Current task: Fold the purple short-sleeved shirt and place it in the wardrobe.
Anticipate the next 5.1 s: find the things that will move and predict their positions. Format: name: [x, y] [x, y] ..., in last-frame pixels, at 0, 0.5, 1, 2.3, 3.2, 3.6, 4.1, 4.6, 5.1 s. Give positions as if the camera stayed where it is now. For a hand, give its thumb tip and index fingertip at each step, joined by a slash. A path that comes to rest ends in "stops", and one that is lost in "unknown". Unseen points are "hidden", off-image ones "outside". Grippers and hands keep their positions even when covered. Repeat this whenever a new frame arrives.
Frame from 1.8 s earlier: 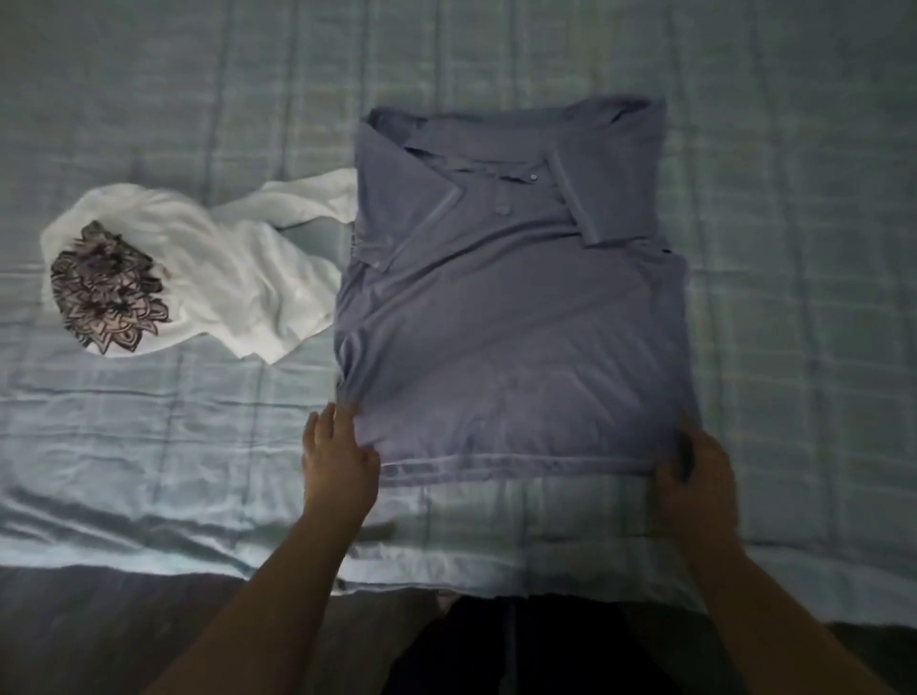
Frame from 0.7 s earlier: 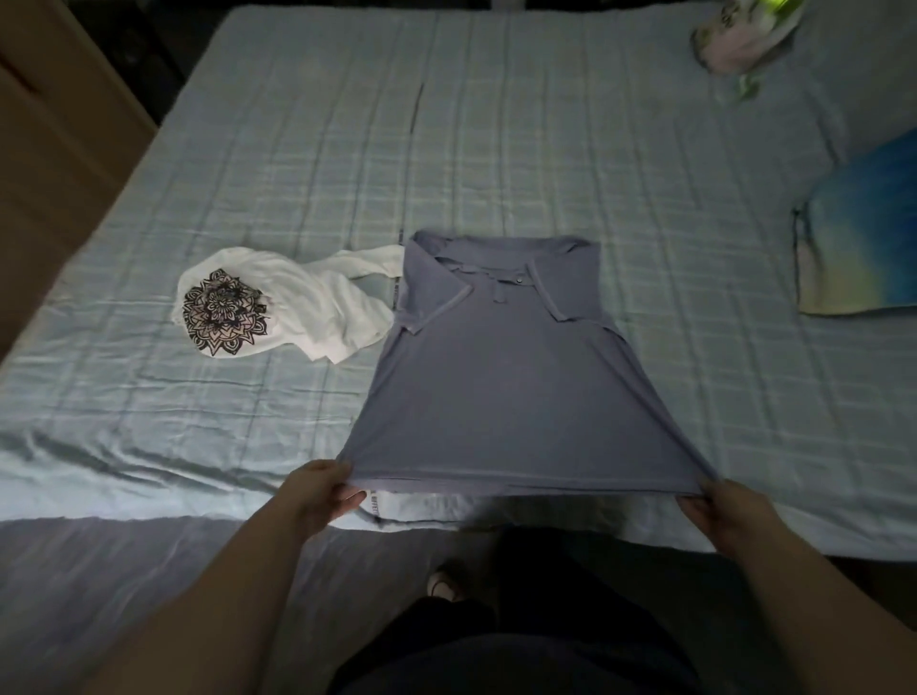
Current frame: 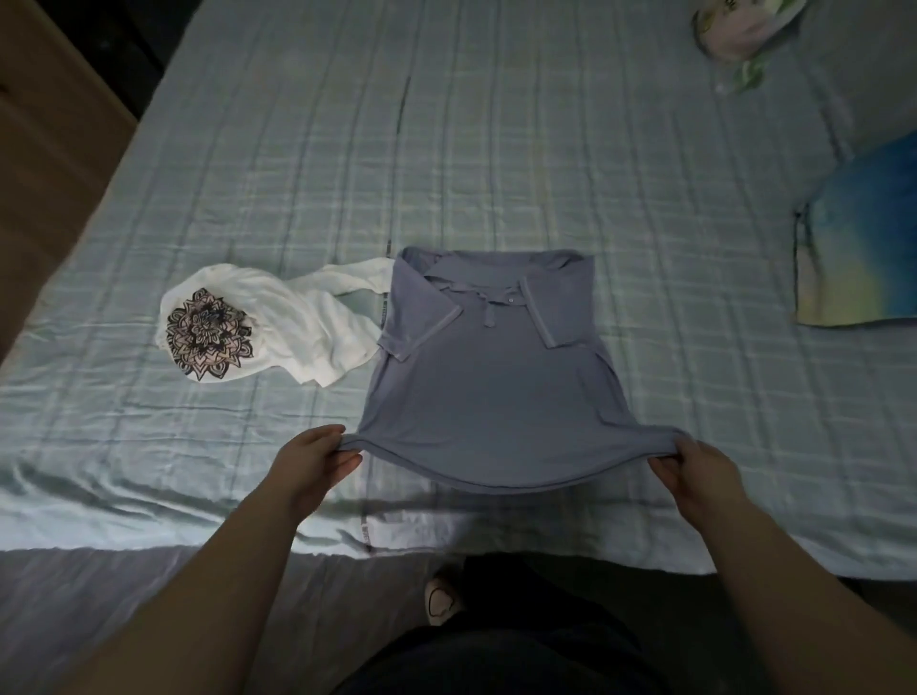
purple short-sleeved shirt: [499, 375] [496, 322] [497, 311] [497, 309] [485, 301] [494, 283] [484, 275] [470, 300] [441, 308]
left hand: [342, 439]/[346, 434] [354, 280]/[364, 279] [387, 239]/[393, 236] [432, 311]/[429, 291] [542, 293]/[543, 289] [595, 263]/[584, 268] [587, 249]/[580, 255] [458, 226]/[454, 232] [402, 236]/[396, 251]
right hand: [673, 441]/[664, 434] [636, 277]/[633, 279] [595, 234]/[594, 231] [550, 302]/[559, 281] [601, 344]/[612, 338] [594, 359]/[604, 358] [578, 335]/[588, 338] [442, 327]/[447, 316] [380, 350]/[383, 338]

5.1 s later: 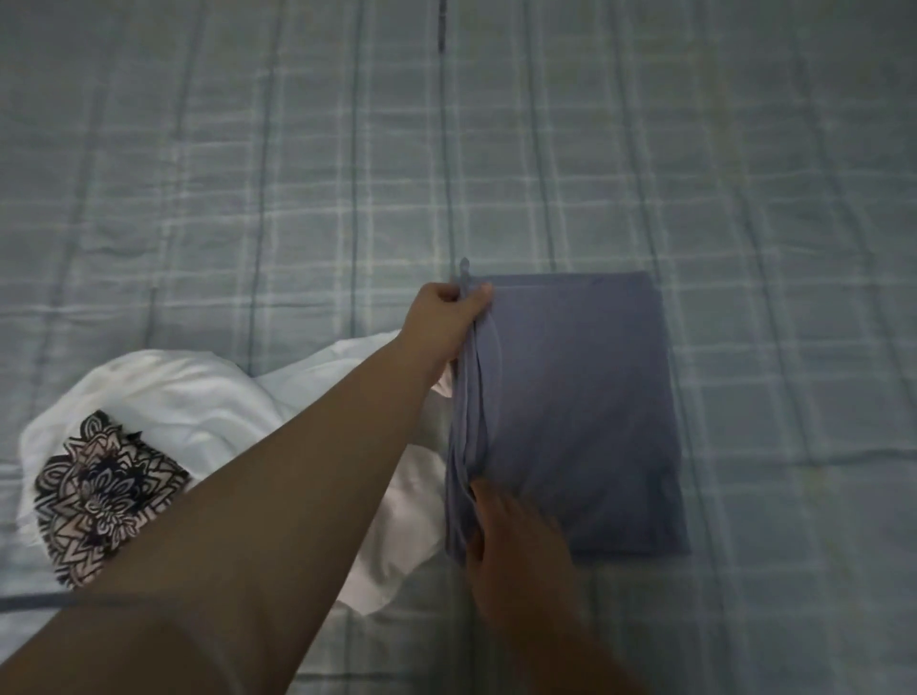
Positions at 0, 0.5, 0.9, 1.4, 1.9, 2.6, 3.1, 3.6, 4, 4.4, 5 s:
purple short-sleeved shirt: [566, 413] [556, 413] [553, 422] [562, 424] [587, 456] [630, 688] [666, 662] [641, 574] [614, 554] [633, 569] [617, 564]
left hand: [494, 283]/[475, 306] [470, 308]/[464, 284] [443, 445]/[445, 406] [476, 534]/[454, 559] [493, 581]/[497, 573] outside [515, 694]/[513, 670] [515, 535]/[493, 495] [571, 561]/[559, 503] [519, 555]/[482, 520] [518, 526]/[488, 544]
right hand: [473, 544]/[470, 497] [439, 559]/[451, 503] [629, 519]/[639, 499] [673, 525]/[678, 542] [705, 562]/[699, 574] outside [833, 663]/[818, 667] [754, 500]/[746, 468] [658, 551]/[667, 489] [749, 560]/[733, 524] [724, 529]/[730, 545]

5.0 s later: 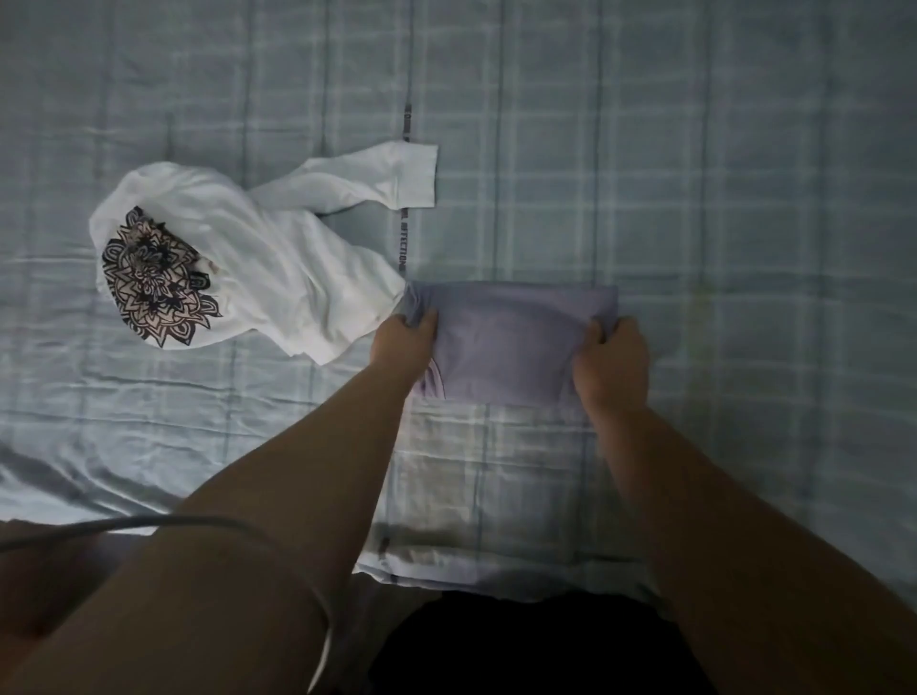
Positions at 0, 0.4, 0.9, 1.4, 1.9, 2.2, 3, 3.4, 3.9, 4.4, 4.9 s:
purple short-sleeved shirt: [509, 344] [432, 405] outside outside outside outside outside outside outside outside outside
left hand: [433, 307]/[417, 329] [306, 375]/[333, 372] outside outside outside outside outside outside outside outside outside
right hand: [597, 320]/[606, 338] [549, 353]/[551, 374] outside unknown

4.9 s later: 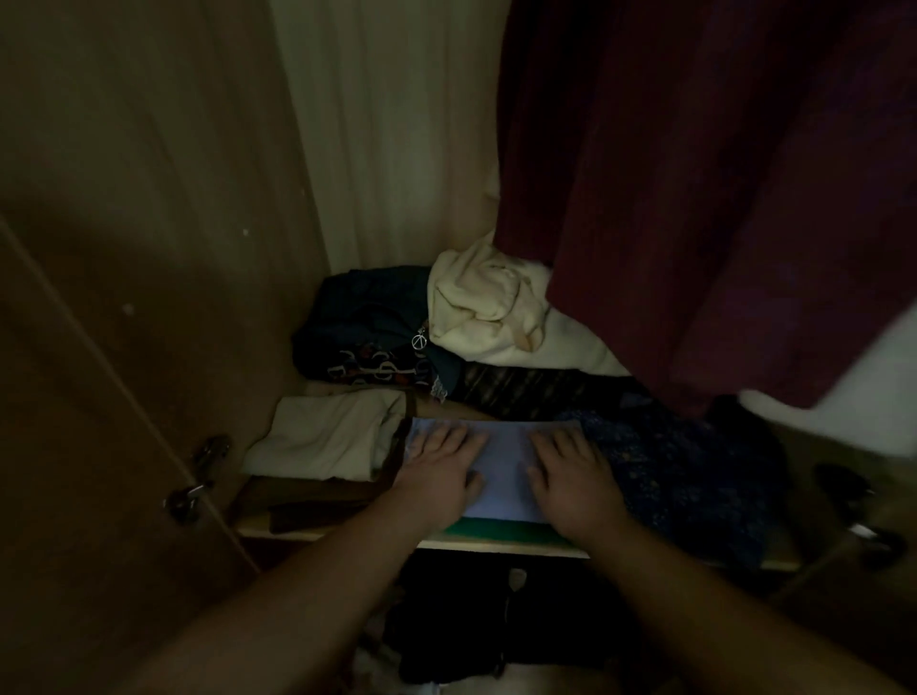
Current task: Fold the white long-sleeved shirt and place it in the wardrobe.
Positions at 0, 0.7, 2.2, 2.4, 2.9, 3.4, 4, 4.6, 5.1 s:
left hand: [481, 471]/[479, 426] outside unknown
right hand: [533, 464]/[541, 444] outside unknown

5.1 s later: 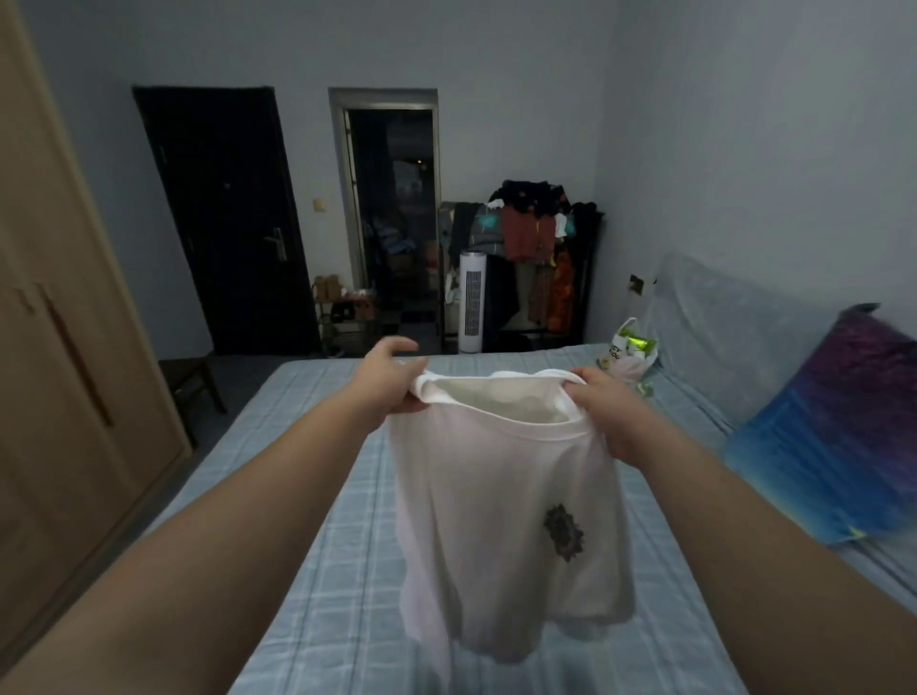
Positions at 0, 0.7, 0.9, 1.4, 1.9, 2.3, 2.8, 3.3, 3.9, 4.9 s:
white long-sleeved shirt with mandala print: [509, 509] [442, 526] [418, 530] [172, 674] outside outside [94, 632] outside [453, 597] [484, 632]
left hand: [424, 361]/[418, 355] [317, 373]/[315, 382] [286, 372]/[299, 382] [189, 397]/[216, 404] [67, 381]/[104, 395] outside outside outside/[0, 384] [355, 434]/[349, 440] [429, 529]/[426, 523]
right hand: [555, 389]/[554, 381] [524, 418]/[521, 422] [519, 396]/[506, 397] [421, 479]/[415, 493] [209, 629]/[212, 599] [253, 555]/[232, 561] [378, 398]/[375, 429] [463, 387]/[474, 396] [564, 433]/[577, 443] [525, 522]/[524, 516]

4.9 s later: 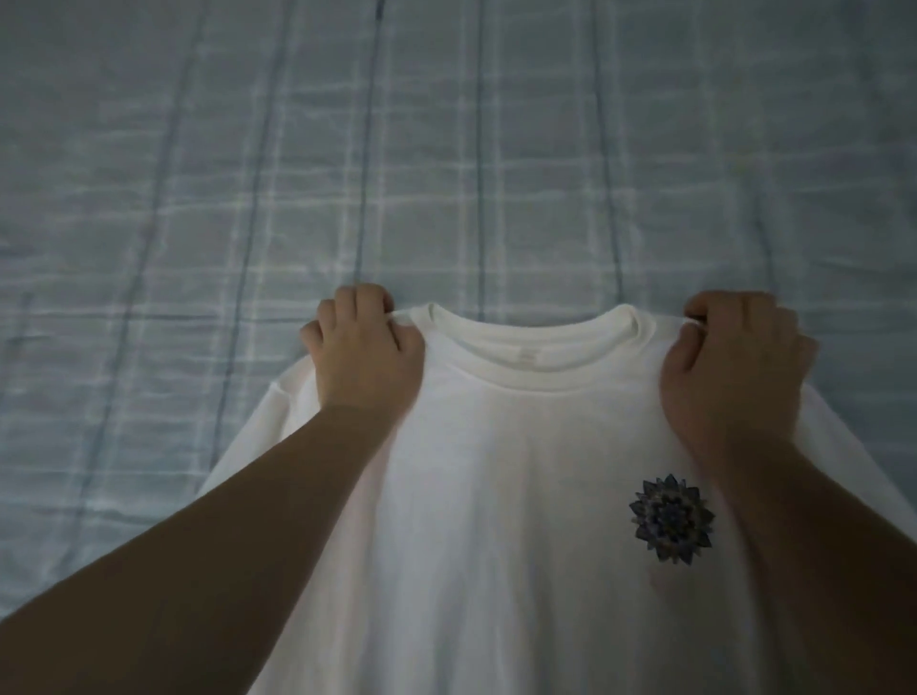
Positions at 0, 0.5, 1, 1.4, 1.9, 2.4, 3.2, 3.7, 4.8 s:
white long-sleeved shirt with mandala print: [523, 545] [532, 629] [532, 629] [532, 629] [532, 629] [532, 629] [476, 661] outside [176, 636]
left hand: [393, 333]/[386, 316] [391, 452]/[387, 388] outside outside outside outside outside outside outside
right hand: [696, 336]/[698, 317] [681, 481]/[708, 412] outside outside outside outside outside outside outside

